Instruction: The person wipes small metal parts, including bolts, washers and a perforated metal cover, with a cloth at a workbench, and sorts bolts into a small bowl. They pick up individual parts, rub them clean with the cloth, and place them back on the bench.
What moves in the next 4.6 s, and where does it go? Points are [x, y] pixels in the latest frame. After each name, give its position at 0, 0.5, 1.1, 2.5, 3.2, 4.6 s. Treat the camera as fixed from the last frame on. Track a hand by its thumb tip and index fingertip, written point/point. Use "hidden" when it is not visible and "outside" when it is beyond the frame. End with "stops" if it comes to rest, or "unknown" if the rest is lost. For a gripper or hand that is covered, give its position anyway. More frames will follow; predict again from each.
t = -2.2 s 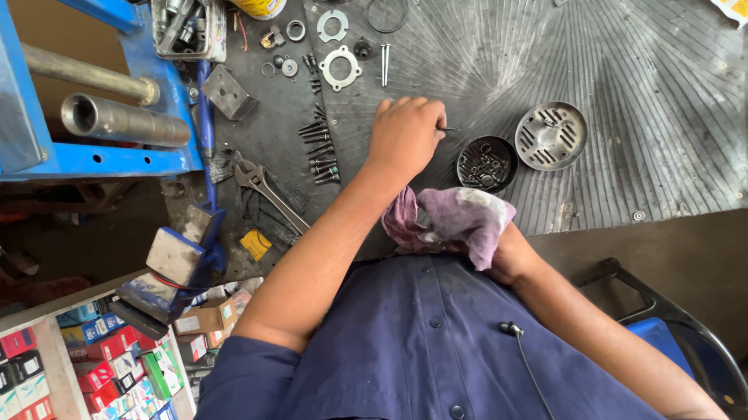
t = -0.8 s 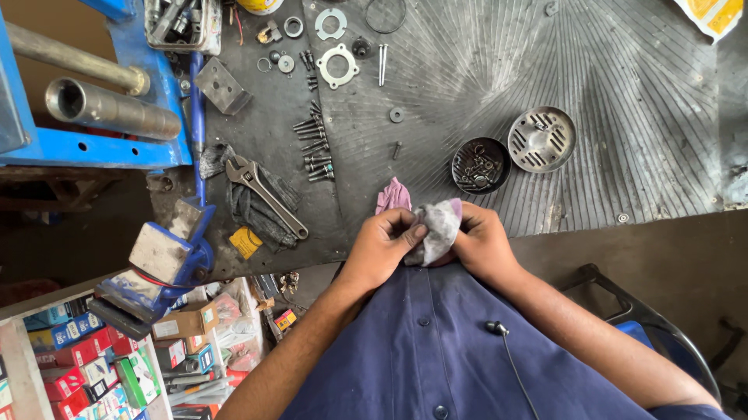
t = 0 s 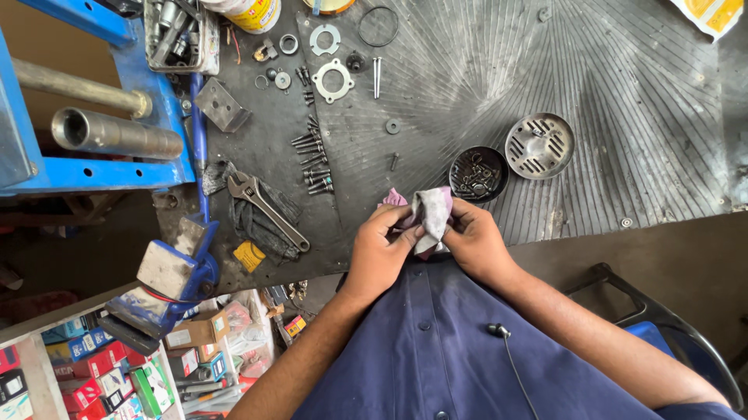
pink and white cloth rag: [428, 217] [426, 224] [424, 220] [423, 222] [418, 221] [412, 224]
left hand: [422, 226]/[415, 212] [418, 221]/[419, 224] [417, 221]/[407, 212] [412, 217]/[404, 210] [412, 222]/[416, 214] [389, 131]/[382, 129]
right hand: [428, 215]/[419, 206] [429, 209]/[416, 210] [431, 225]/[420, 214] [434, 213]/[433, 224] [428, 223]/[430, 224] [444, 238]/[448, 231]

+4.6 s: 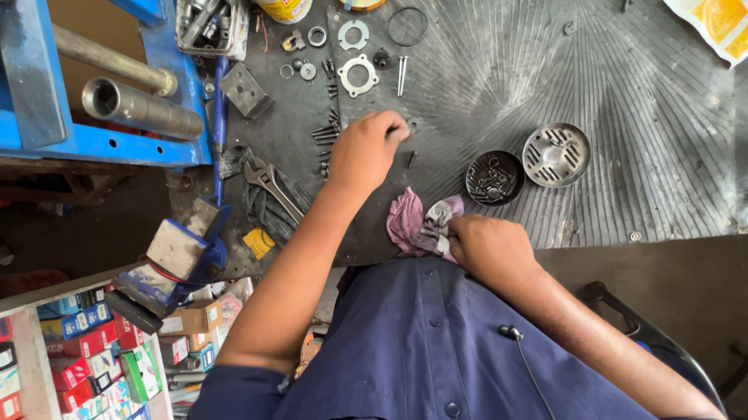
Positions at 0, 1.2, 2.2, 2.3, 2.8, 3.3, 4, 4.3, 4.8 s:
dark flat round washer: [413, 126] [427, 146] [322, 136] [311, 110] [322, 95] [326, 98] [329, 101] [311, 101] hidden
left hand: [409, 130]/[402, 128] [434, 147]/[424, 139] [332, 130]/[322, 126] [323, 101]/[309, 100] [331, 83]/[317, 80] [335, 102]/[317, 93] [336, 104]/[320, 102] [316, 104]/[305, 95] [321, 109]/[311, 102]
right hand: [454, 241]/[458, 234] [459, 226]/[462, 207] [415, 235]/[415, 213] [419, 234]/[417, 214] [424, 226]/[423, 214] [429, 233]/[429, 224] stops

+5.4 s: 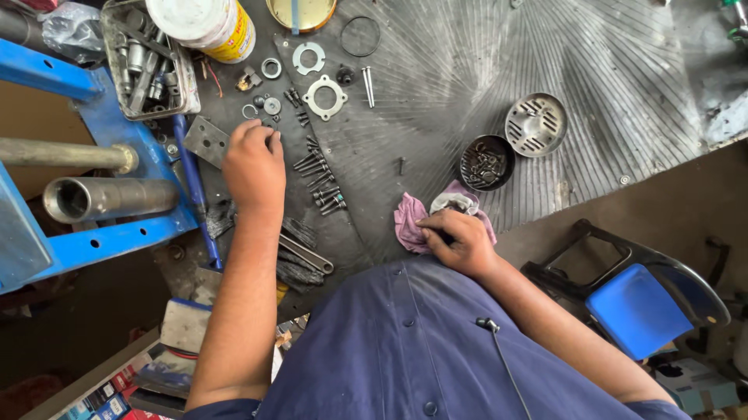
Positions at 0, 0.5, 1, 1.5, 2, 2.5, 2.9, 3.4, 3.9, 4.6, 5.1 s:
pink and white cloth rag: [439, 216] [446, 218] [439, 223] [436, 226] [444, 233] [458, 225] [452, 229] [452, 228] [451, 235] [418, 228] [393, 218]
tiny metal washer: hidden hidden hidden hidden [499, 202] [463, 222] hidden hidden hidden hidden hidden
left hand: [279, 119]/[271, 118] [434, 251]/[436, 232] [425, 224]/[420, 216] [434, 251]/[444, 242] [445, 259]/[454, 229] [462, 231]/[460, 207] [447, 210]/[458, 217] [451, 212]/[456, 216] [444, 226]/[445, 208] [395, 219]/[396, 205] [489, 204]/[477, 183]
right hand: [419, 229]/[416, 219] [500, 178]/[507, 166] [483, 184]/[489, 173] [485, 176]/[490, 170] [502, 207]/[503, 198] [472, 232]/[472, 219] [466, 230]/[465, 210] [465, 215]/[453, 198] [456, 192]/[436, 211] [492, 217]/[482, 207] [503, 193]/[503, 181]

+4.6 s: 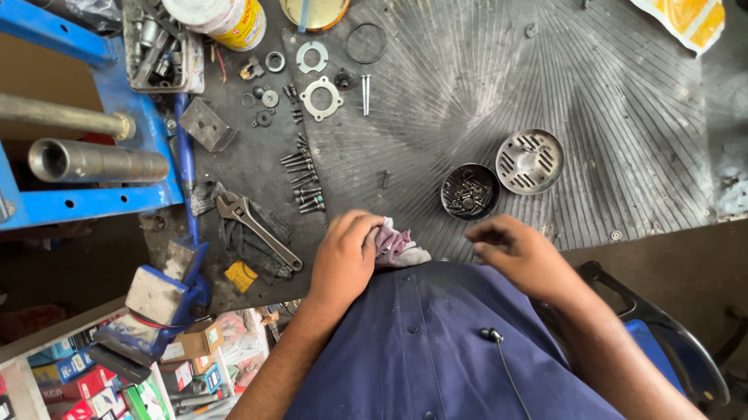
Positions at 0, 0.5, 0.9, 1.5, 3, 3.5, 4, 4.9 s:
pink and white cloth rag: [397, 245] [374, 231] [374, 231] [374, 231] [374, 231] [374, 231] [374, 231] [397, 246]
tiny metal washer: hidden hidden hidden hidden hidden hidden [462, 232] [425, 252]
left hand: [378, 231]/[380, 218] [473, 235]/[465, 211] [488, 187]/[471, 195] [489, 188]/[478, 194] [479, 187]/[468, 193] [483, 188]/[476, 190] [453, 238]/[452, 227] [381, 223]/[385, 220]
right hand: [478, 248]/[471, 235] [495, 225]/[497, 212] [515, 222]/[505, 206] [538, 209]/[513, 205] [521, 214]/[510, 199] [527, 222]/[516, 212] [471, 235]/[463, 234] [432, 258]/[430, 253]

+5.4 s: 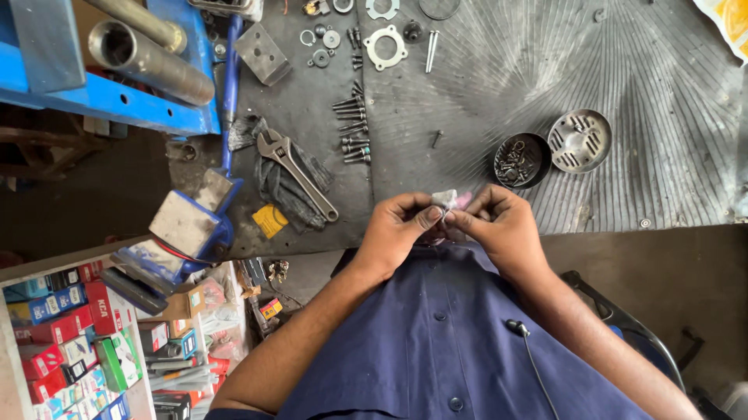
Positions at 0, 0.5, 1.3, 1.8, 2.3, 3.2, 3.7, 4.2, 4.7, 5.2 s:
pink and white cloth rag: [446, 212] [443, 219] [439, 201] [445, 191] [441, 194] [407, 181] stops
tiny metal washer: hidden hidden hidden hidden hidden hidden [415, 158] [406, 138] [405, 142] [405, 144]
left hand: [437, 211]/[443, 204] [440, 202]/[449, 202] [438, 183]/[441, 185] [437, 189]/[433, 182] [432, 196]/[422, 186] [432, 204]/[433, 188] [412, 161]/[410, 153] [399, 139]/[397, 130] [394, 152]/[395, 133] [398, 155]/[395, 135]
right hand: [452, 212]/[463, 215] [455, 207]/[450, 206] [461, 184]/[454, 187] [475, 175]/[465, 182] [471, 176]/[439, 173] [455, 191]/[435, 164] [424, 167]/[421, 152] [411, 136]/[405, 141] [408, 142]/[401, 147] [406, 146]/[395, 156]

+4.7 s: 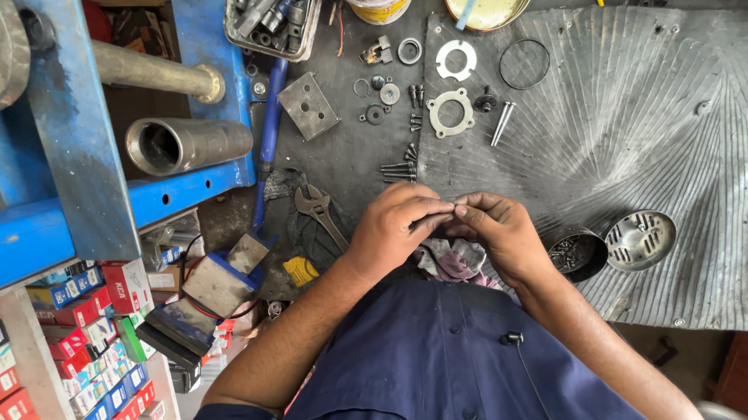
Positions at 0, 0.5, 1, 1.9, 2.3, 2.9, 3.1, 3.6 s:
pink and white cloth rag: [453, 260] [453, 260] [453, 260] [453, 260] [453, 260] [474, 263] [478, 275] [499, 302]
left hand: [443, 220]/[448, 203] [448, 227]/[449, 210] [450, 219]/[454, 198] [478, 51]/[470, 35] [466, 60]/[463, 39] [455, 274]/[462, 247] [467, 247]/[471, 234] [486, 338]/[495, 306]
right hand: [458, 203]/[448, 202] [456, 212]/[440, 214] [455, 194]/[440, 201] [472, 173]/[454, 154] [471, 178]/[452, 160] [483, 268]/[489, 236] [461, 293]/[487, 242] [541, 248]/[478, 239]

